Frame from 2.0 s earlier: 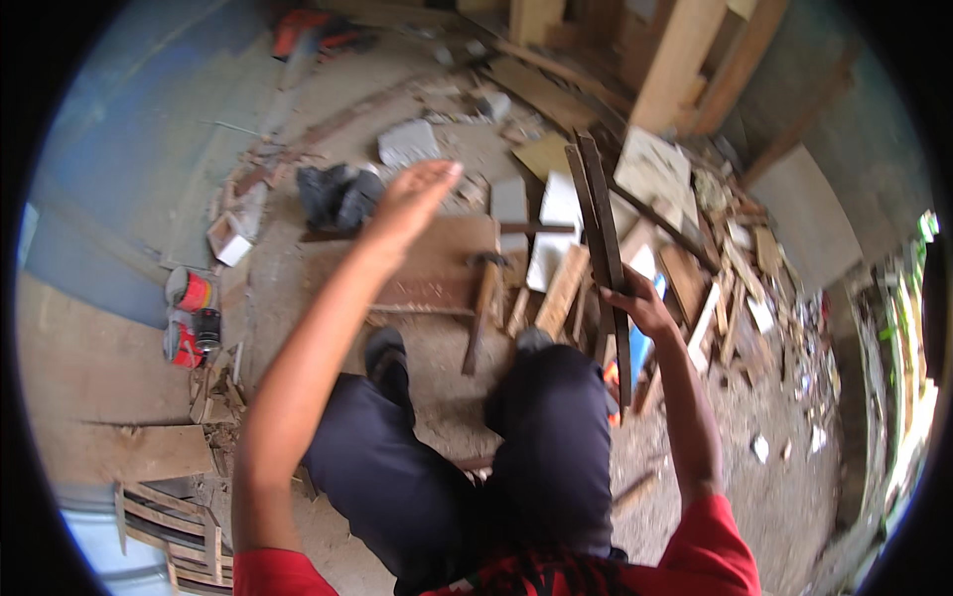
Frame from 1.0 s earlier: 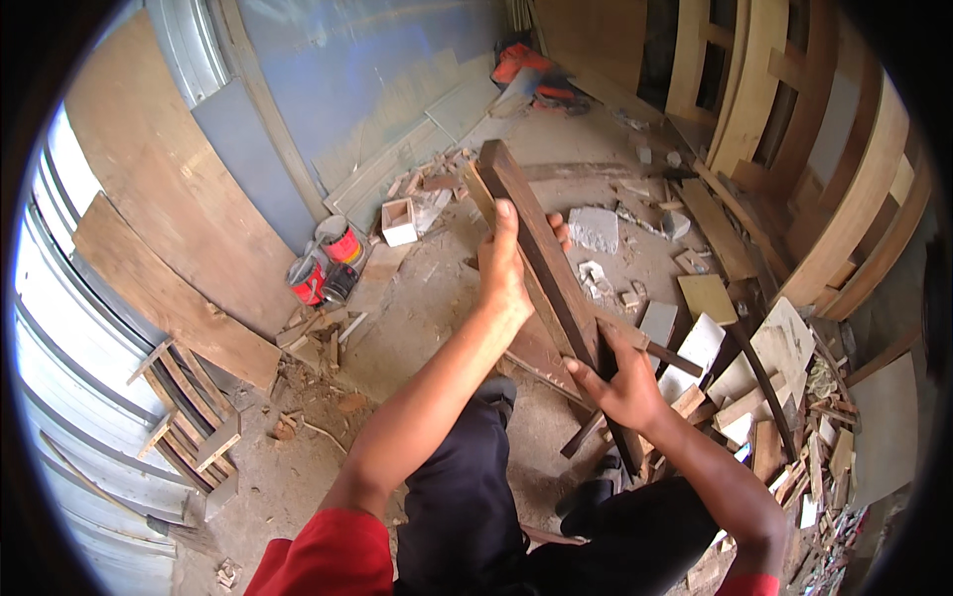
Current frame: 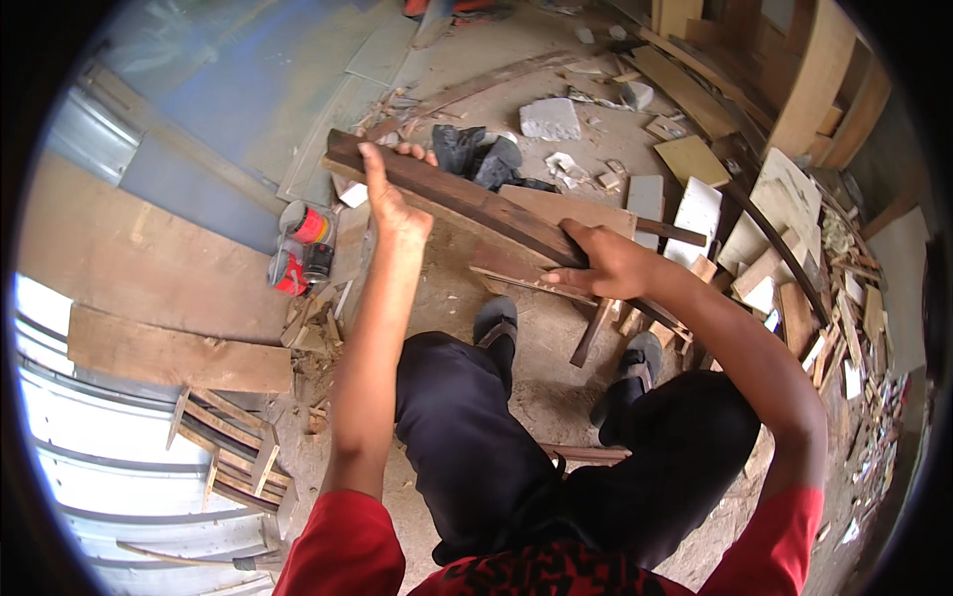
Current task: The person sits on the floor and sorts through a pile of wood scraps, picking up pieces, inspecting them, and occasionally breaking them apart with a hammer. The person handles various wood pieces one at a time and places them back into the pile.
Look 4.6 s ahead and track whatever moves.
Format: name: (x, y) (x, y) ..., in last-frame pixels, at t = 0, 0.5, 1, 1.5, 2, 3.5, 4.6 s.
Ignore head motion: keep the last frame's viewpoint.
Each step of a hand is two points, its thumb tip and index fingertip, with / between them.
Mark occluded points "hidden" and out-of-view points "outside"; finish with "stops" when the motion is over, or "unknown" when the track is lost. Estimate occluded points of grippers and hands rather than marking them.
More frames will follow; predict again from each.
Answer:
short light-brown wooden slat: (439, 218) (434, 149) (502, 126) (490, 180) (484, 181) (500, 219) (495, 226)
long dark wooden slat: (484, 212) (503, 167) (561, 144) (682, 127) (640, 125) (668, 353) (668, 353)
pair of dark wooden sticks: hidden hidden hidden hidden hidden (711, 342) (716, 316)
left hand: (361, 148)/(393, 149) (502, 134)/(495, 128) (593, 129)/(573, 153) (357, 156)/(424, 114) (359, 182)/(400, 161) (422, 119)/(477, 137) (399, 131)/(457, 144)
right hand: (554, 279)/(564, 241) (567, 276)/(570, 224) (601, 283)/(596, 248) (663, 196)/(667, 191) (633, 217)/(645, 209) (687, 373)/(697, 379) (699, 349)/(705, 345)

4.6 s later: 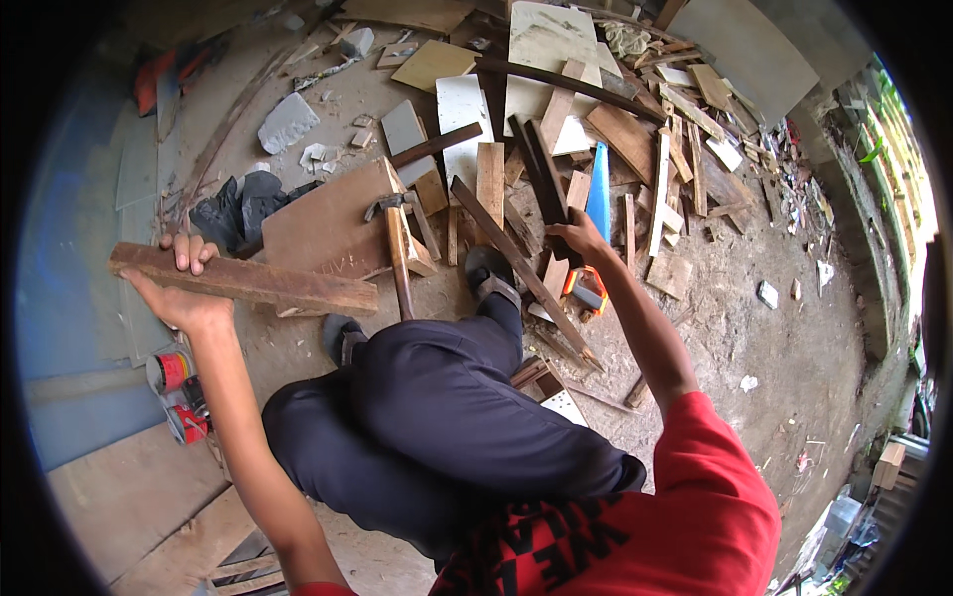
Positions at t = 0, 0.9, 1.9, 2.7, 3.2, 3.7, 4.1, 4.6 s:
short light-brown wooden slat: (246, 280) (234, 251) (207, 271) (201, 297) (196, 297) (197, 294) (226, 283) (261, 293)
pair of dark wooden sticks: (545, 186) (207, 153) (218, 218) (173, 255) (183, 193) (192, 259) (233, 251) (273, 261)
left hand: (125, 275)/(168, 244) (103, 261)/(158, 198) (125, 257)/(170, 220) (103, 327)/(138, 249) (97, 313)/(140, 250) (108, 262)/(151, 214) (134, 228)/(183, 202) (173, 209)/(214, 203)
right hand: (548, 228)/(553, 219) (273, 224)/(288, 171) (294, 271)/(292, 217) (260, 297)/(256, 239) (242, 297)/(248, 225) (263, 303)/(275, 242) (279, 298)/(290, 246) (265, 304)/(297, 271)

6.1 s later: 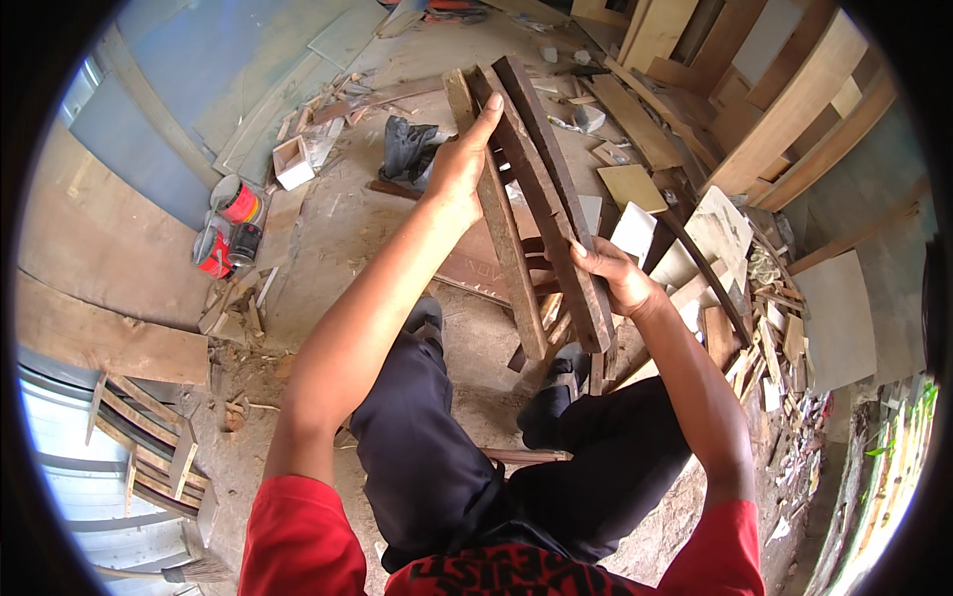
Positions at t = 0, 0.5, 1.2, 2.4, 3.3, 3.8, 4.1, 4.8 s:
short light-brown wooden slat: (499, 221) (512, 223) (501, 217) (501, 163) (457, 181) (510, 193) (563, 201) (621, 191)
long dark wooden slat: (597, 370) (597, 370) (597, 370) (618, 168) (476, 189) (586, 195) (722, 223) (699, 216)
pair of dark wooden sticks: (551, 201) (603, 205) (648, 364) hidden hidden (676, 329) stops
left hand: (497, 96)/(507, 121) (490, 98)/(517, 128) (481, 102)/(533, 130) (423, 83)/(474, 93) (408, 96)/(453, 107) (448, 95)/(469, 108) (509, 116)/(528, 120) (625, 144)/(620, 131)
right hand: (576, 239)/(546, 246) (600, 254)/(587, 235) (629, 390)/(646, 388) (615, 221)/(632, 192) (515, 256)/(529, 215) (565, 235)/(595, 212) (689, 210)/(712, 208) (628, 248)/(671, 196)

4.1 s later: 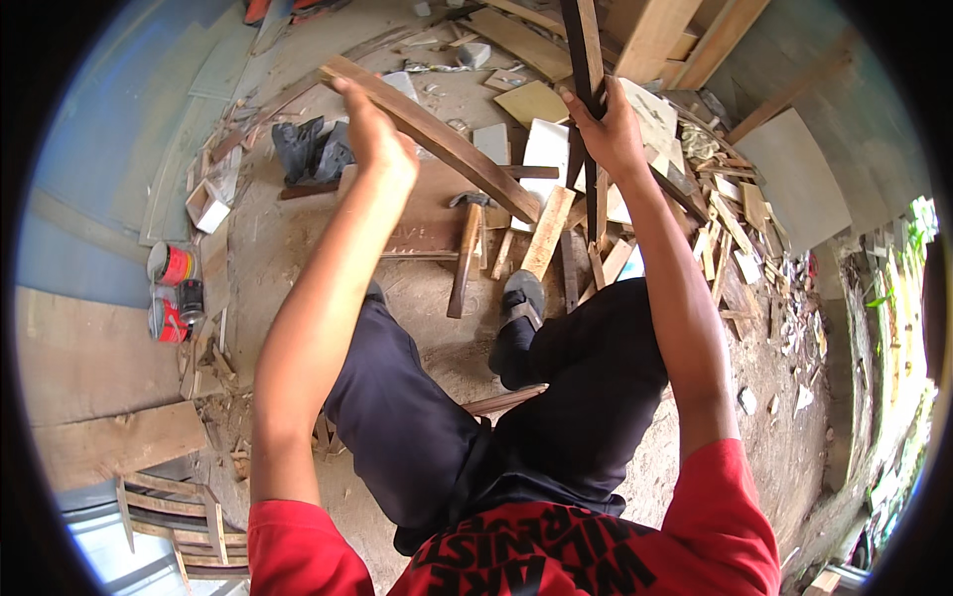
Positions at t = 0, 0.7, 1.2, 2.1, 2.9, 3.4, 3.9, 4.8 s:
short light-brown wooden slat: (435, 137) (463, 99) (570, 153) (701, 254) (665, 239) (640, 230) stops
long dark wooden slat: (590, 89) (461, 70) (139, 176) (415, 170) (519, 142) (431, 215) (468, 212) (407, 223)
blue hand saw with orange handle: (631, 265) (631, 265) (631, 265) (631, 265) (597, 289) (682, 335) (635, 276) (554, 277)
left hand: (335, 83)/(368, 76) (437, 53)/(442, 45) unknown
right hand: (564, 96)/(593, 86) (497, 154)/(523, 84) (602, 74)/(593, 101) (729, 245)/(713, 242) (568, 337)/(573, 330) (681, 362)/(678, 362) (611, 308)/(606, 310) (541, 302)/(544, 316)

